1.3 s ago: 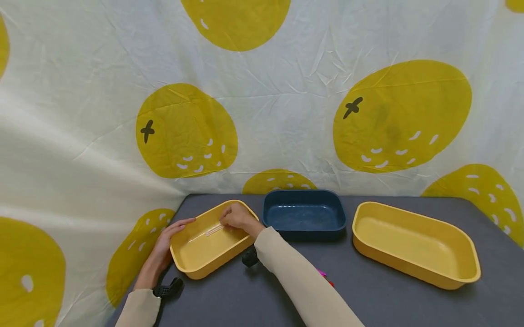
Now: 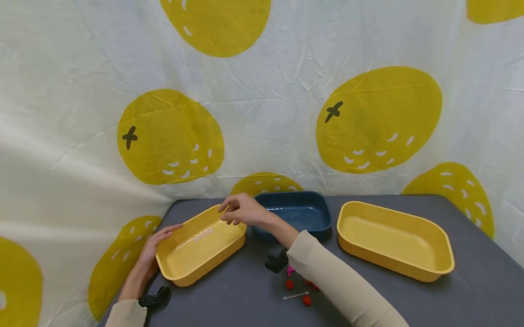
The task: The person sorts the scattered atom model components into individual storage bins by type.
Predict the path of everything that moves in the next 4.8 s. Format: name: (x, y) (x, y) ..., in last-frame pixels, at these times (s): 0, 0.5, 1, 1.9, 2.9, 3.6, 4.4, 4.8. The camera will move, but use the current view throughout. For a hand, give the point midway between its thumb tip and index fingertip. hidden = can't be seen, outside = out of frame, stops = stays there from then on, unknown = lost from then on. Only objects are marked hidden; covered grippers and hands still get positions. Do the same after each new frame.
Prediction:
right hand: (224, 217) (246, 225) (276, 241) (313, 290) (310, 302) (310, 301) (308, 295) (309, 293)

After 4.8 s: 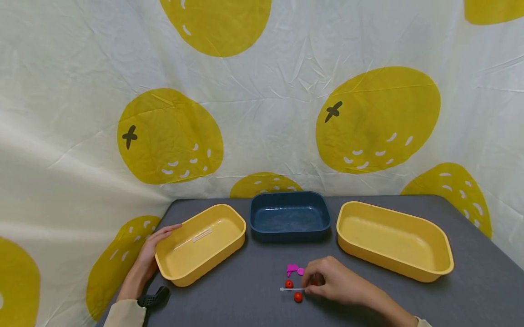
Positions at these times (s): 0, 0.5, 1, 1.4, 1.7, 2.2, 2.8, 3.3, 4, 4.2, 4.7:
thin white connector rod: (292, 289) (293, 290) (294, 288) (294, 281) (287, 274) (274, 259) (260, 246) (251, 238) (237, 231) (233, 229) (217, 229)
right hand: (308, 292) (308, 288) (309, 283) (308, 277) (302, 268) (288, 255) (274, 242) (263, 234) (249, 225) (245, 224) (230, 226)

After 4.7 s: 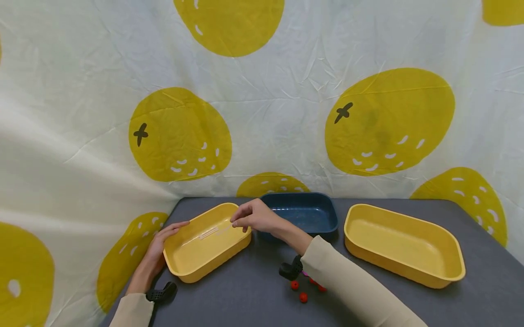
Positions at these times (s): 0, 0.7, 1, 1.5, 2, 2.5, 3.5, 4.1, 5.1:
thin white connector rod: (224, 228) (208, 229) (206, 231) (209, 234) stops
right hand: (237, 224) (220, 223) (217, 226) (219, 228) (221, 230) (222, 232) (223, 233) (220, 229) (240, 228)

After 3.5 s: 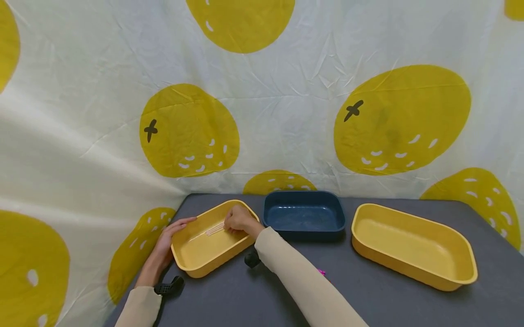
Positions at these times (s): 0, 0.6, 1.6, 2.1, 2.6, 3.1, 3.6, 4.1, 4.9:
left hand: (195, 222) (195, 222) (196, 223) (195, 223) (194, 223) (195, 216) (212, 206) (256, 219) (272, 220)
right hand: (230, 230) (228, 225) (247, 225) (267, 229) (292, 235) (315, 251) (326, 263) (324, 268) (324, 270)

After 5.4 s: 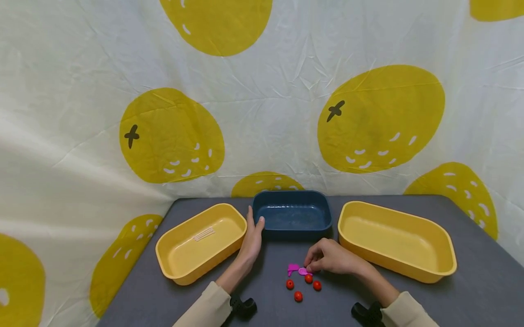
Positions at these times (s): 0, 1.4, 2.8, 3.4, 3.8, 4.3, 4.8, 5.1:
magenta teardrop-shaped model piece: (302, 271) (303, 273) (305, 254) (294, 233) (289, 220) (280, 209) (271, 209) (269, 215)
right hand: (312, 270) (317, 270) (312, 247) (300, 228) (294, 211) (285, 203) (276, 204) (274, 210)

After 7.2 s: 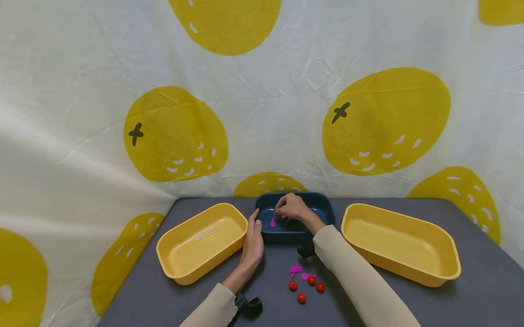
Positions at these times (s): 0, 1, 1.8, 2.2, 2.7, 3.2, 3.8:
right hand: (279, 214) (298, 235) (317, 275) (318, 277) (319, 278) (319, 277) (318, 269)

